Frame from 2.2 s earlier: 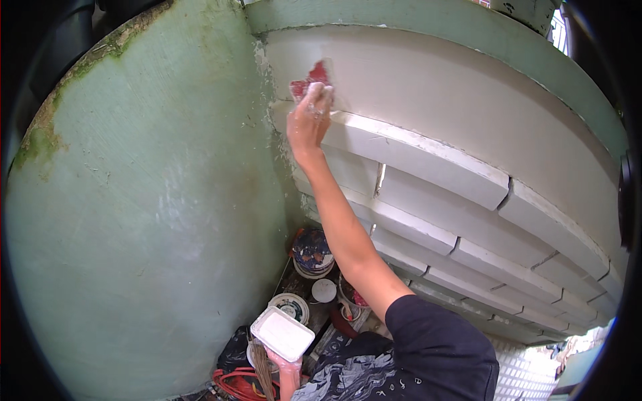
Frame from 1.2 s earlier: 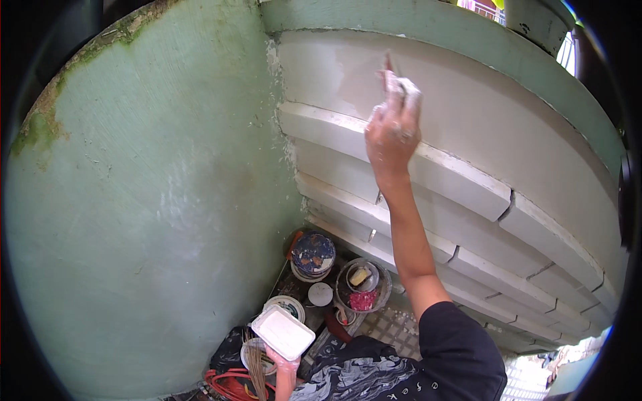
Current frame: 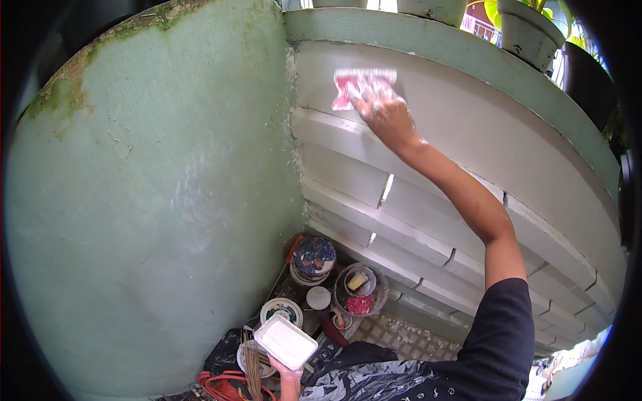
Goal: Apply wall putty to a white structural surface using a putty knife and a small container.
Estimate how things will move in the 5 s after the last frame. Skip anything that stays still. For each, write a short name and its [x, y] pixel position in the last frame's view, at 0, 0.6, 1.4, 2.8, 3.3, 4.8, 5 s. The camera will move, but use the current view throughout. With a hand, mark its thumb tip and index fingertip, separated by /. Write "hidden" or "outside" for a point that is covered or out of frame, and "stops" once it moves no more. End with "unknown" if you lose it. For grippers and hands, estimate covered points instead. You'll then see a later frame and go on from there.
red putty scraper: [362, 87] [362, 91] [371, 161] [589, 230] [547, 208] [308, 112] [311, 220]
white rectangular putty container: hidden [294, 351] [298, 378] [311, 352] [324, 345] [314, 373] [309, 354]
right hand: [368, 101]/[360, 90] [356, 105]/[353, 97] [384, 172]/[380, 152] [582, 232]/[591, 222] [544, 223]/[554, 206] [306, 139]/[302, 115] [321, 222]/[324, 194]

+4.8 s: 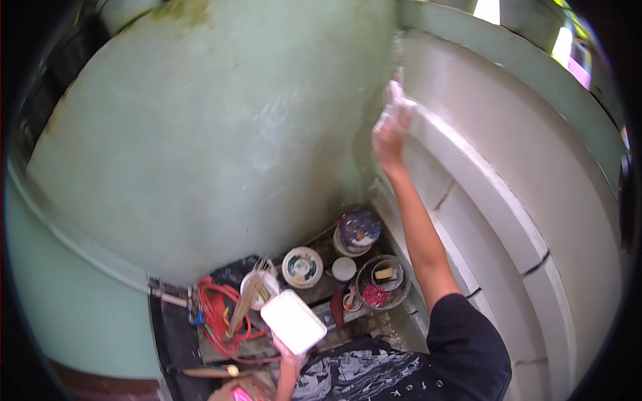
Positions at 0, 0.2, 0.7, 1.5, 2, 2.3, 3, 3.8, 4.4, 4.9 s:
red putty scraper: [398, 84] [363, 176] [310, 300] [308, 304] [421, 214] [470, 146] [435, 78] [435, 83] [446, 91] [449, 96]
white rectangular putty container: [293, 321] [300, 301] [307, 300] [306, 310] [295, 309] [293, 310] [293, 316] [291, 319] [284, 317] [288, 322]
left hand: [279, 311]/[294, 294] [275, 302]/[290, 286] [281, 301]/[301, 287] [277, 307]/[298, 296] [270, 308]/[286, 295] [267, 310]/[282, 295] [268, 321]/[281, 305] [266, 326]/[279, 308] [304, 330]/[283, 314] [273, 322]/[279, 310]
right hand: [390, 107]/[392, 85] [371, 181]/[385, 160] [314, 313]/[316, 289] [319, 302]/[323, 287] [435, 226]/[445, 207] [468, 159]/[478, 152] [409, 77]/[413, 75] [414, 79]/[415, 81] [422, 92]/[424, 85] [424, 100]/[429, 96]

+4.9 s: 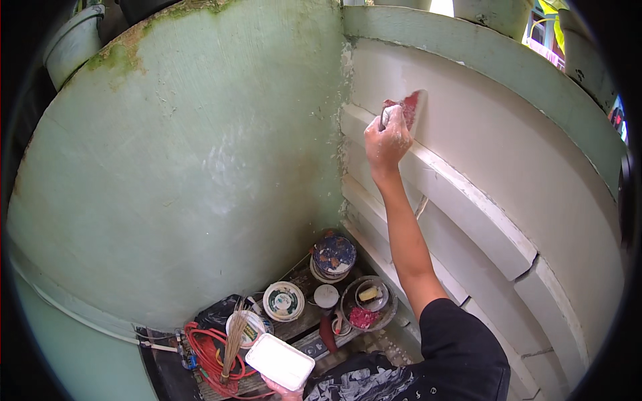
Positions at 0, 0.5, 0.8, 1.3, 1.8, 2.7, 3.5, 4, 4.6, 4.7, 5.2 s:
red putty scraper: [406, 109] [396, 78] [376, 60] [393, 72] [402, 90] [373, 93] [388, 78] [386, 79] [377, 70] [378, 70] [372, 67]
white rectangular putty container: [280, 362] [281, 357] [280, 359] [278, 358] [278, 362] [277, 367] [273, 368] [273, 361] [269, 361] stops
right hand: [381, 118]/[384, 114] [373, 86]/[371, 77] [359, 65]/[356, 59] [368, 72]/[363, 66] [378, 94]/[374, 78] [358, 106]/[354, 90] [364, 84]/[359, 69] [351, 94]/[347, 88] [357, 86]/[344, 70] [358, 86]/[345, 71] [361, 86]/[350, 71]

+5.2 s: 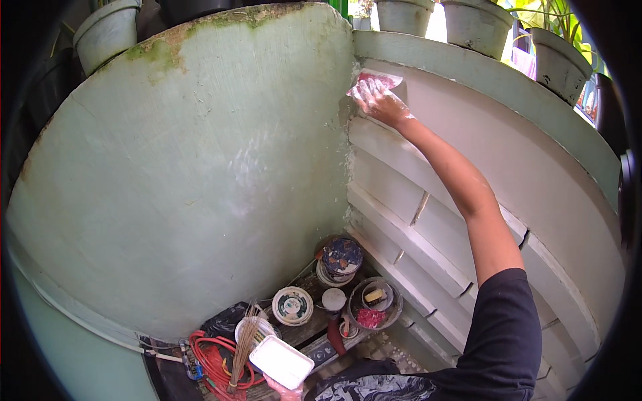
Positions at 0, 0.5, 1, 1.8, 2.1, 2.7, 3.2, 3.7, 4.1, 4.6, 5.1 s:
red putty scraper: [374, 84] [383, 76] [370, 77] [366, 78] [382, 61] [377, 73] [384, 81] [373, 70] [376, 90] [379, 83] [368, 97]
left hand: [301, 371]/[268, 363] [267, 367]/[272, 354] unknown
right hand: [365, 100]/[355, 88] [374, 91]/[371, 79] [360, 93]/[360, 81] [358, 90]/[354, 81] [363, 65]/[369, 63] [362, 87]/[366, 79] [371, 99]/[369, 88] [364, 91]/[357, 77] [367, 98]/[366, 90] [367, 94]/[367, 90] [361, 109]/[359, 103]

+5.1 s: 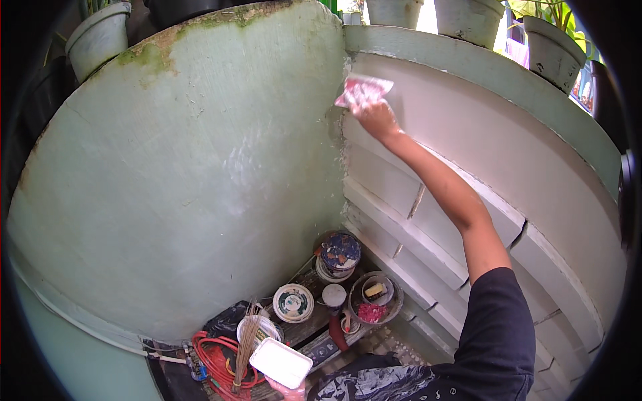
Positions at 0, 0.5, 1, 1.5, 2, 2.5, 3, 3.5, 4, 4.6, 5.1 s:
red putty scraper: [363, 91] [371, 80] [394, 74] [402, 75] [411, 87] [386, 100] [376, 68] [370, 86] [360, 76] [373, 89] [367, 64]
white rectangular putty container: [280, 362] [279, 362] [280, 359] [282, 360] [280, 362] [282, 362] [282, 364] [286, 368] [286, 368] [279, 377] [271, 383]
right hand: [356, 103]/[355, 97] [361, 93]/[361, 84] [385, 88]/[382, 84] [393, 93]/[393, 91] [402, 103]/[403, 104] [382, 104]/[382, 105] [367, 77]/[366, 74] [353, 90]/[353, 91] [354, 85]/[352, 84] [354, 90]/[354, 90] [355, 74]/[354, 76]

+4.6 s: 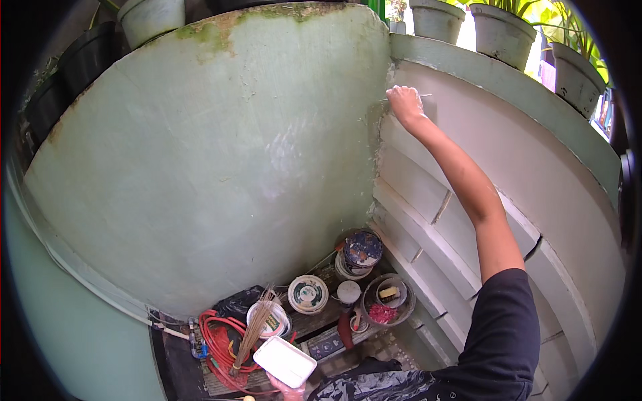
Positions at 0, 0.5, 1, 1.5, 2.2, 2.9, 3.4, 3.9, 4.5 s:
red putty scraper: [410, 96] [406, 72] [420, 88] [386, 107] [335, 320] [328, 327] [326, 327] [335, 323] [323, 329]
white rectangular putty container: [285, 362] [274, 368] [271, 365] [283, 364] [323, 326] [328, 333] [324, 331] [317, 330] [318, 330]
left hand: [280, 357]/[275, 355] [269, 386]/[263, 384] [266, 359]/[264, 353] [262, 369]/[269, 351] [296, 327]/[317, 313] [301, 332]/[317, 319] [299, 331]/[313, 320] [294, 330]/[311, 318] [292, 335]/[305, 320]
right hand: [392, 96]/[392, 95] [395, 80]/[394, 82] [404, 94]/[405, 93] [396, 113]/[390, 109] [336, 327]/[338, 318] [329, 336]/[331, 323] [323, 335]/[324, 328] [335, 327]/[336, 318] [322, 341]/[321, 331]

